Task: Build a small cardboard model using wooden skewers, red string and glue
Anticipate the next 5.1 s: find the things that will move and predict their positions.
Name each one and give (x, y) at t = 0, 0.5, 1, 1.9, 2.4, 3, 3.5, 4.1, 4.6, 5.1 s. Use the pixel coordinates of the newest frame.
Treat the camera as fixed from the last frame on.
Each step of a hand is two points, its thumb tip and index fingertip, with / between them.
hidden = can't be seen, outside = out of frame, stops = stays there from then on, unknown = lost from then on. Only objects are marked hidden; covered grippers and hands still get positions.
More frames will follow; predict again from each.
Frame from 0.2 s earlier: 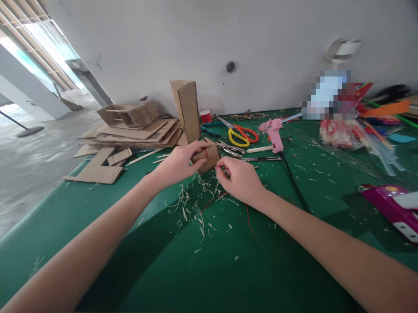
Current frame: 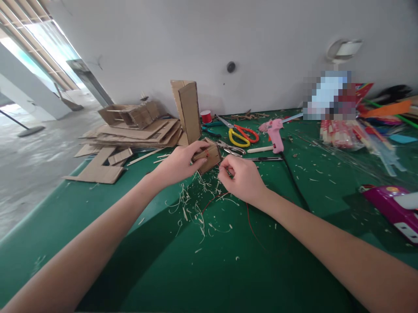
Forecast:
small cardboard box: (208, 156) (205, 148) (207, 155) (205, 152) (201, 141) (189, 140) (195, 145) (186, 147) (183, 148) (193, 151)
red string: (248, 214) (246, 201) (268, 49) (294, 9) (253, 103) (265, 101) (274, 66) (319, 11) outside (245, 179)
left hand: (204, 160)/(210, 147) (201, 149)/(204, 133) (203, 158)/(207, 141) (199, 150)/(202, 137) (193, 140)/(195, 133) (182, 137)/(182, 133) (187, 142)/(187, 138) (183, 146)/(184, 141) (182, 146)/(183, 141) (189, 145)/(189, 145)
right hand: (222, 170)/(224, 173) (226, 152)/(222, 154) (270, 36)/(264, 28) outside (241, 94)/(239, 87) (262, 98)/(268, 108) (278, 60)/(281, 78) outside outside (225, 141)/(227, 110)

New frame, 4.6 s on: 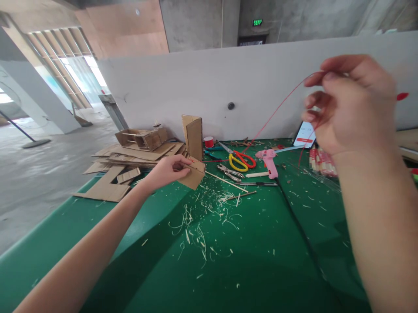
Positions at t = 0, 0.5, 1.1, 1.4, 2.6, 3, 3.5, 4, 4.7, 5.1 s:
small cardboard box: (192, 173) (201, 177) (220, 147) (228, 128) (239, 118) (251, 116) (236, 152) (228, 159) (232, 157) (232, 157)
red string: (291, 93) (245, 203) (247, 197) (243, 190) (252, 182) (253, 192) (250, 202) (249, 206) stops
tall folded cardboard piece: (193, 137) (193, 137) (193, 137) (193, 137) (198, 132) (204, 149) (188, 166) (195, 143) stops
thin wooden skewer: hidden hidden (188, 174) (188, 174) (188, 174) (188, 174) (188, 174) (188, 174) (198, 176) (203, 170)
left hand: (192, 171)/(192, 167) (199, 172)/(198, 171) (189, 164)/(182, 151) (200, 176)/(199, 168) (187, 125)/(184, 124) (186, 138)/(181, 138) (164, 152)/(155, 152) (185, 136)/(183, 133) (194, 177)/(195, 180) (205, 176)/(203, 170)
right hand: (314, 83)/(321, 70) (229, 172)/(230, 145) (220, 155)/(227, 129) (228, 137)/(236, 109) (254, 125)/(246, 105) (274, 110)/(247, 106) (228, 154)/(233, 142) (226, 160)/(229, 145) (247, 166)/(253, 170) (248, 182)/(243, 186)

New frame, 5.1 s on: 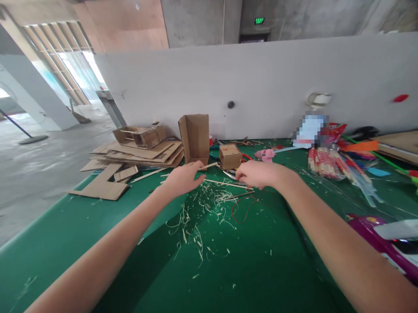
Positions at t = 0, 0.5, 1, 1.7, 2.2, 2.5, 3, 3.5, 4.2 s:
slim craft knife: (245, 183) (245, 183) (246, 168) (226, 171) (213, 178) (211, 184) (238, 150) (248, 137) (248, 147)
wooden skewer: (227, 183) (215, 180) (198, 170) (204, 167) (206, 169) (206, 167) (200, 174) hidden hidden
left hand: (203, 175)/(202, 169) (192, 175)/(195, 175) (195, 172)/(192, 179) (205, 160)/(206, 160) (204, 164)/(204, 148) (207, 151)/(206, 157) (206, 152)/(203, 147) (168, 162)/(166, 167) (159, 168)/(157, 170)
right hand: (247, 182)/(242, 186) (256, 182)/(249, 184) (244, 168)/(245, 167) (228, 174)/(229, 176) (209, 183)/(209, 177) (210, 182)/(212, 186) (236, 151)/(239, 159) (243, 137)/(246, 146) (242, 147)/(242, 154)

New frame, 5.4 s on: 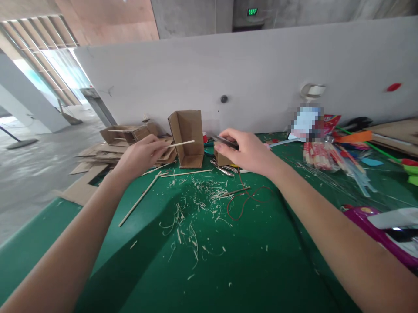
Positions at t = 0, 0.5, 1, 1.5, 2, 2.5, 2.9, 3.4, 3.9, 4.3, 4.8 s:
slim craft knife: (224, 141) (222, 150) (226, 143) (229, 142) (213, 175) (228, 181) (211, 176) (202, 166) (223, 144) (223, 149) (196, 182)
wooden skewer: (140, 199) (140, 199) (157, 170) (130, 176) stops
wooden skewer: (175, 145) (192, 163) (194, 155) (194, 153) (183, 164) (179, 164) (188, 168) (192, 170) (195, 168) (223, 180) (187, 167)
left hand: (166, 151)/(169, 149) (158, 181)/(146, 178) (151, 176)/(148, 179) (160, 151)/(166, 152) (158, 136)/(160, 141) (175, 144)/(174, 141) (186, 148)/(187, 140) (192, 148)/(195, 139) (204, 172)/(204, 174) (205, 180)/(205, 185) (181, 146)/(181, 153)
right hand: (216, 147)/(219, 147) (220, 155)/(220, 158) (225, 149)/(229, 156) (226, 147)/(234, 156) (215, 185)/(220, 189) (236, 188)/(239, 187) (213, 173)/(228, 182) (203, 165)/(212, 168) (224, 145)/(226, 161) (216, 161)/(221, 166) (193, 185)/(198, 191)

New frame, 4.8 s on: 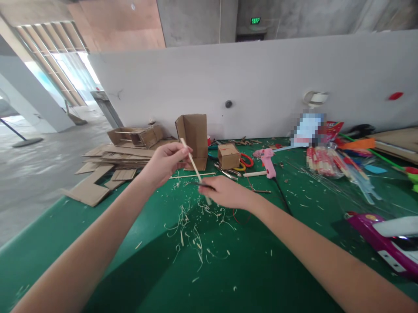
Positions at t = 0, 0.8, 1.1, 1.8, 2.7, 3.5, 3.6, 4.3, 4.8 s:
slim craft knife: (202, 184) (209, 156) (211, 159) (208, 168) (210, 168) (210, 171) (219, 176) (210, 171) (210, 165)
wooden skewer: (195, 170) (206, 174) (206, 173) (204, 176) stops
left hand: (190, 150)/(190, 155) (208, 148)/(212, 149) (209, 147)/(215, 150) (206, 147)/(211, 150) (208, 147)/(210, 152) (208, 148)/(208, 154) (208, 148)/(209, 155) (208, 147)/(205, 154) (209, 148)/(202, 154)
right hand: (200, 187)/(204, 193) (212, 160)/(221, 164) (212, 167)/(221, 171) (211, 170)/(221, 174) (212, 172)/(223, 179) (213, 176)/(218, 175) (211, 186)/(218, 188) (211, 179)/(217, 180) (209, 176)/(215, 178)

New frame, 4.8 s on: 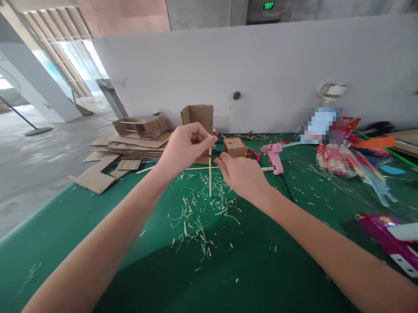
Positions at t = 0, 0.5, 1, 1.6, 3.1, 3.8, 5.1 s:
slim craft knife: (216, 157) (216, 162) (215, 192) (217, 168) (214, 155) (212, 169) (213, 181)
right hand: (215, 169)/(221, 171) (217, 169)/(224, 172) (214, 183)/(222, 186) (217, 170)/(224, 174) (218, 160)/(222, 162) (214, 172)/(220, 173) (212, 181)/(220, 184)

